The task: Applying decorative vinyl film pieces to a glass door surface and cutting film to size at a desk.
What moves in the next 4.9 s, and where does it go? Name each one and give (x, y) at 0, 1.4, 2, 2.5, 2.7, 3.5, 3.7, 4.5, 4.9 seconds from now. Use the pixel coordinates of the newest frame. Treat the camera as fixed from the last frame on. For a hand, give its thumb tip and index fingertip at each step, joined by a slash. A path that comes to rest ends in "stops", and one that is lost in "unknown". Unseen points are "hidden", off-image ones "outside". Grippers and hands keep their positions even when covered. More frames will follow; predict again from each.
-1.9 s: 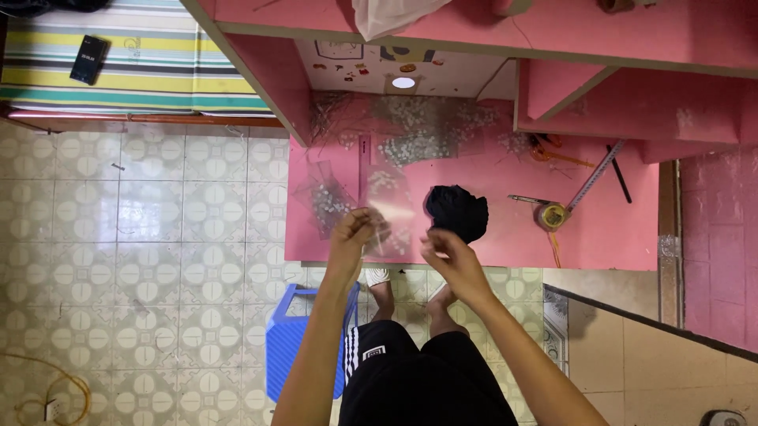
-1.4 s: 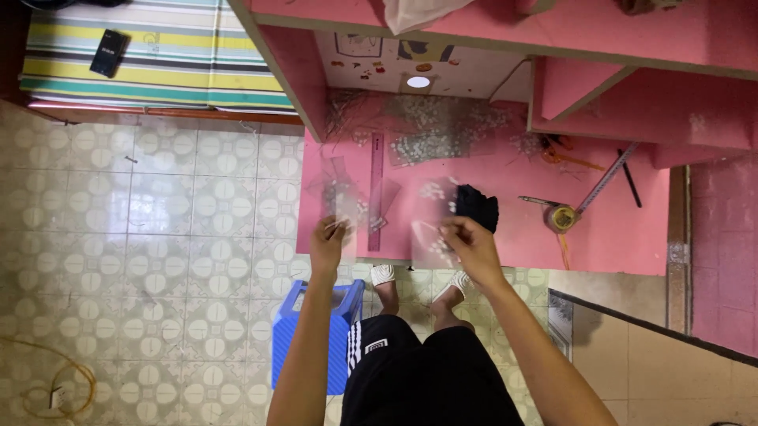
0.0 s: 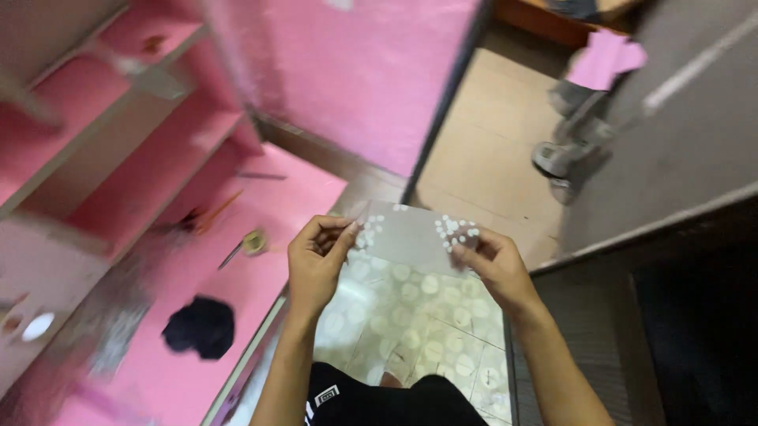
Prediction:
translucent floral film strip: (413, 238) outside outside outside outside outside outside outside outside
left hand: (356, 227)/(350, 222) outside outside outside outside outside outside outside unknown
right hand: (454, 245)/(450, 236) outside outside outside outside outside outside outside outside

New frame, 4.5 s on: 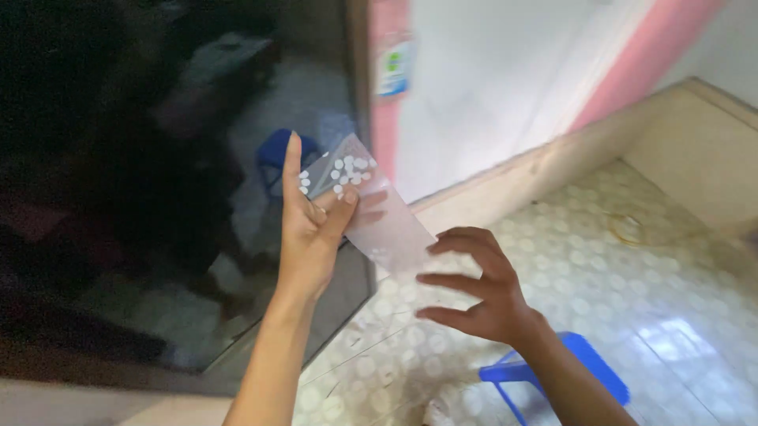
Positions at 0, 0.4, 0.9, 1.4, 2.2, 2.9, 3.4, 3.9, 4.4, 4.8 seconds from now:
translucent floral film strip: (370, 207) (552, 172) (656, 189) outside outside outside outside outside stops
left hand: (354, 195)/(297, 145) (561, 152)/(525, 94) (694, 152)/(688, 116) outside outside outside outside outside outside outside
right hand: (420, 298)/(421, 278) (564, 251)/(584, 224) (639, 257)/(643, 265) (707, 364)/(707, 366) outside outside outside outside outside outside

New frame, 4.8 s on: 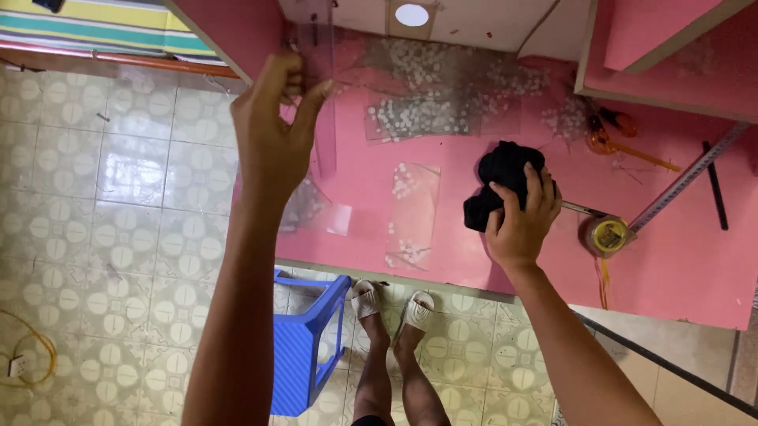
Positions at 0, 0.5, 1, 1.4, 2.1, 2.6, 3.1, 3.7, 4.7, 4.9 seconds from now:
clear pink ruler: (320, 89) (246, 240) (294, 245) (406, 247) (421, 241) (425, 238) (426, 241) (428, 238) stops
left hand: (332, 84)/(314, 85) (225, 220)/(232, 216) (278, 208)/(285, 218) (412, 195)/(398, 201) (424, 217)/(427, 190) (430, 216)/(432, 185) stops
right hand: (504, 208)/(495, 185) (504, 208)/(489, 187) (500, 211)/(487, 185) (420, 252)/(420, 228) (429, 250)/(428, 220) (425, 255)/(430, 222) (429, 254)/(431, 224) stops

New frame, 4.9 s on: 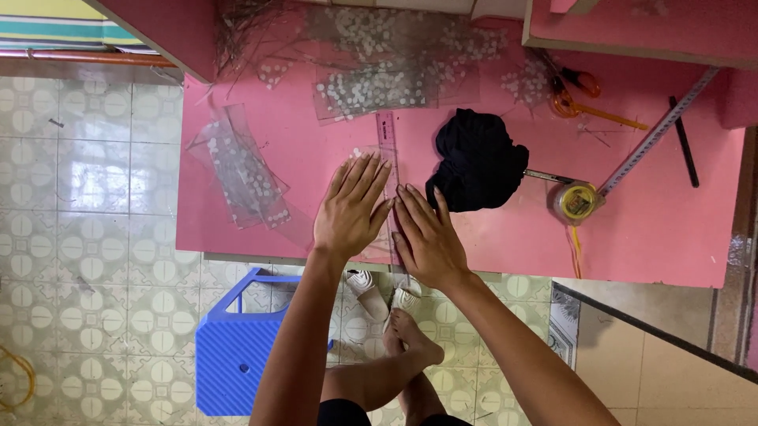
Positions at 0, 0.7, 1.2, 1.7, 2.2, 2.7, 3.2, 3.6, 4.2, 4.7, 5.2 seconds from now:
long black pen: (683, 142) (683, 142) (683, 142) (683, 142) (683, 142) (683, 142) (683, 142) (683, 142) (683, 142) (682, 136) (604, 223)
left hand: (394, 199)/(390, 164) (395, 199)/(391, 164) (394, 198)/(392, 164) (393, 198)/(391, 164) (394, 199)/(391, 164) (394, 199)/(391, 164) (394, 198)/(391, 164) (395, 208)/(394, 162) (403, 236)/(392, 167) stops
right hand: (392, 232)/(393, 201) (406, 259)/(418, 215) (401, 264)/(418, 216) (402, 263)/(418, 215) (402, 263)/(418, 214) (402, 263)/(419, 215) (402, 263)/(419, 215) (404, 264)/(421, 217) (586, 186)/(591, 172) (688, 180)/(694, 155) (548, 225)/(559, 228)

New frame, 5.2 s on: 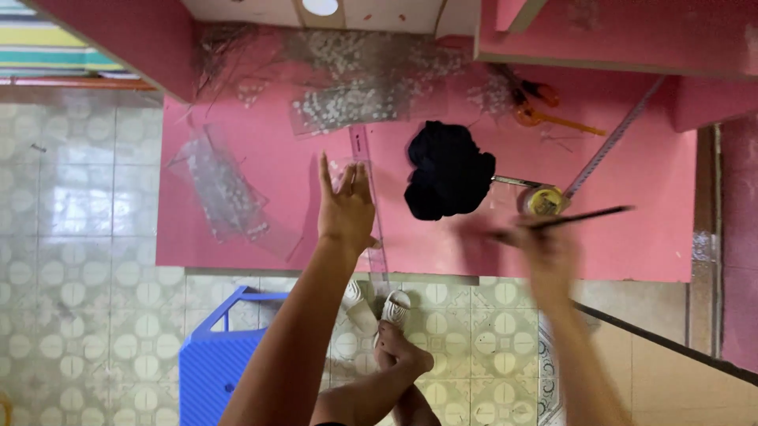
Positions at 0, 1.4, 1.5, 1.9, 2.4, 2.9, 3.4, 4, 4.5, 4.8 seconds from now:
long black pen: (563, 220) (403, 141) (402, 143) (400, 158) (409, 221) (415, 263) (429, 259) (424, 254) (410, 184) (399, 138)
right hand: (513, 226)/(524, 228) (373, 146)/(377, 147) (371, 148)/(376, 148) (369, 160)/(377, 162) (378, 220)/(384, 219) (385, 257)/(392, 259) (389, 259)/(395, 262) (388, 253)/(391, 255) (374, 196)/(381, 194) (367, 149)/(374, 150)

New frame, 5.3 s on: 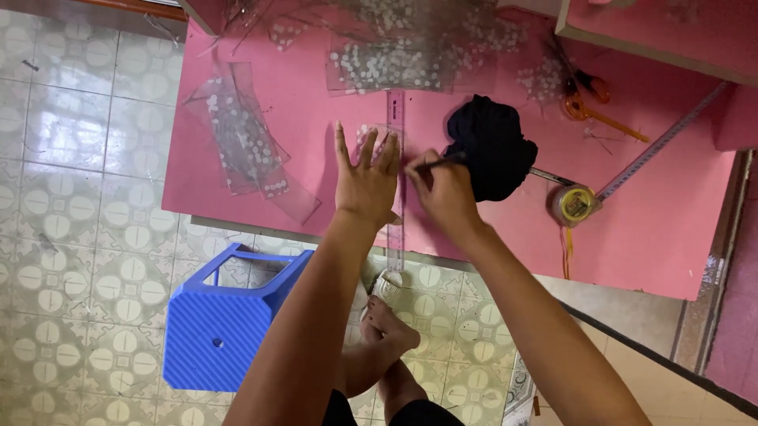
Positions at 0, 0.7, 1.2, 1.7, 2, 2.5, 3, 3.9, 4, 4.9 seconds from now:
translucent floral film strip: (378, 181) (378, 181) (378, 181) (378, 181) (378, 181) (378, 181) (378, 181) (379, 210) (386, 233) (328, 227)
clear pink ruler: (396, 188) (396, 188) (396, 188) (396, 188) (396, 188) (396, 188) (396, 188) (325, 149) (330, 137) (330, 137)
long black pen: (438, 162) (435, 144) (435, 215) (438, 215) (437, 120) (438, 114) (492, 136) (457, 209) stops
left hand: (399, 222)/(396, 144) (400, 222)/(396, 145) (398, 221)/(396, 144) (397, 221)/(396, 144) (398, 221)/(395, 142) (397, 222)/(396, 142) (396, 224)/(392, 144) (325, 185)/(333, 147) (335, 185)/(329, 155) (318, 239)/(288, 191)
right hand: (402, 166)/(410, 166) (403, 150)/(411, 153) (406, 215)/(414, 218) (406, 217)/(414, 219) (404, 129)/(412, 131) (406, 123)/(411, 124) (456, 175)/(461, 175) (396, 266)/(395, 230) (416, 258)/(406, 243) (581, 104)/(598, 79)

